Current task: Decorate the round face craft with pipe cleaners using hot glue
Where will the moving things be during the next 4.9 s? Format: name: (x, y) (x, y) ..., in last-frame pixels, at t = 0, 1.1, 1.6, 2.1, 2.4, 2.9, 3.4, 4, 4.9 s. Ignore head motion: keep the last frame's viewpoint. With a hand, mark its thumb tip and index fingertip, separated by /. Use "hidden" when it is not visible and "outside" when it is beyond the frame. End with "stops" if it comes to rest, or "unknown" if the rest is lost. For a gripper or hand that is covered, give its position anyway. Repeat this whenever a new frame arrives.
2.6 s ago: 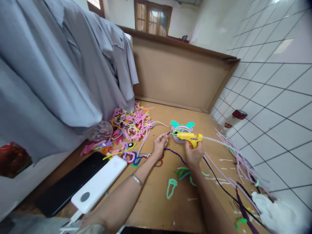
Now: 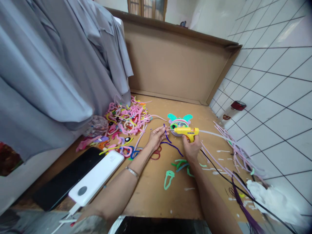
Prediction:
yellow hot glue gun: (188, 132) (209, 131) (209, 132) (199, 130) (194, 130) (190, 131) stops
dark blue pipe cleaner: (166, 135) hidden hidden (180, 138) (174, 137) (170, 140) stops
right hand: (184, 135)/(188, 135) (204, 132)/(206, 136) (206, 134)/(208, 138) (196, 132)/(199, 133) (190, 133)/(193, 134) (186, 134)/(190, 135) stops

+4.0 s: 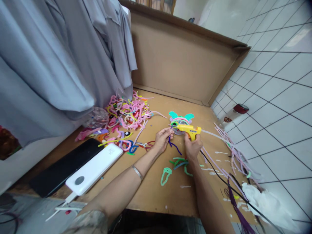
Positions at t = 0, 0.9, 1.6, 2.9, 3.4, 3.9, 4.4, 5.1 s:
yellow hot glue gun: (190, 130) (190, 130) (191, 130) (189, 130) (181, 133) stops
dark blue pipe cleaner: (170, 137) (170, 137) (170, 137) hidden (161, 131) stops
right hand: (187, 133)/(190, 136) (187, 133)/(189, 135) (187, 133)/(190, 135) (186, 134)/(189, 136) (179, 137)/(181, 135) stops

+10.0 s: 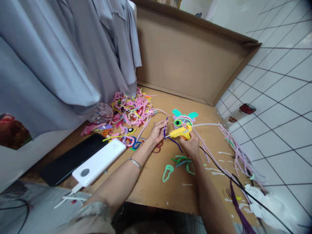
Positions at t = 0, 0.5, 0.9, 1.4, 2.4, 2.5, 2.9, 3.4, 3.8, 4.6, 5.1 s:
yellow hot glue gun: (182, 132) (183, 132) (182, 133) (182, 132) (181, 132) (182, 133) (216, 133) (215, 132) (219, 137) stops
dark blue pipe cleaner: (164, 131) (164, 131) (165, 131) (164, 131) (164, 130) (165, 130) (167, 131) (170, 131) (178, 123) (194, 123) (196, 126)
left hand: (169, 122)/(167, 123) (169, 122)/(167, 123) (169, 122)/(167, 123) (170, 122)/(167, 123) (169, 122)/(166, 123) (169, 122)/(166, 123) (172, 125)/(169, 125) (173, 126)/(170, 125) (186, 118)/(182, 118) (195, 124)/(198, 117) (195, 128)/(200, 124)
right hand: (181, 137)/(182, 133) (182, 136)/(182, 133) (181, 137)/(182, 136) (181, 137)/(182, 135) (180, 137)/(182, 136) (181, 137)/(183, 136) (212, 137)/(216, 138) (214, 135)/(221, 137) (206, 125)/(204, 124) (199, 127)/(194, 128) (198, 128)/(196, 130)

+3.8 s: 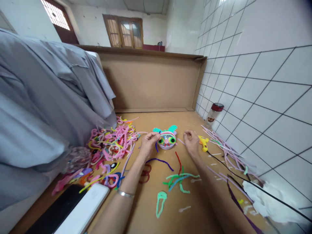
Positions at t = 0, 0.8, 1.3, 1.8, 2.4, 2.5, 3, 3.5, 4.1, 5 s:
dark blue pipe cleaner: (157, 143) (172, 138) (175, 140) (176, 140) (178, 140) (178, 140) (178, 140) (172, 134) (166, 136) (167, 140)
left hand: (162, 136)/(160, 137) (174, 138)/(174, 130) (176, 142)/(179, 136) (175, 142)/(176, 143) (175, 141)/(179, 141) (175, 141)/(179, 141) (176, 142)/(180, 143) (169, 132)/(171, 134) (163, 130)/(163, 133) (164, 140)/(163, 141)
right hand: (186, 134)/(185, 134) (176, 141)/(174, 143) (177, 142)/(177, 143) (177, 142)/(176, 147) (178, 141)/(178, 145) (178, 141)/(178, 145) (178, 141)/(177, 145) (178, 140)/(180, 137) (168, 140)/(169, 134) (164, 145)/(167, 133)

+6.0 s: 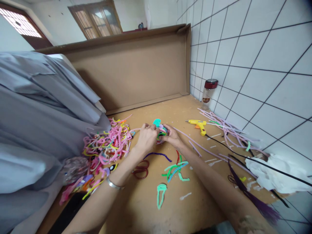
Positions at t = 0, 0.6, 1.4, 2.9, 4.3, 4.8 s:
dark blue pipe cleaner: (162, 132) (162, 132) (150, 130) (155, 132) stops
left hand: (156, 133)/(157, 135) (157, 133)/(158, 135) (141, 133)/(143, 132) (150, 134)/(150, 135) stops
right hand: (157, 139)/(159, 126) (159, 132)/(161, 126) (161, 132)/(163, 125) stops

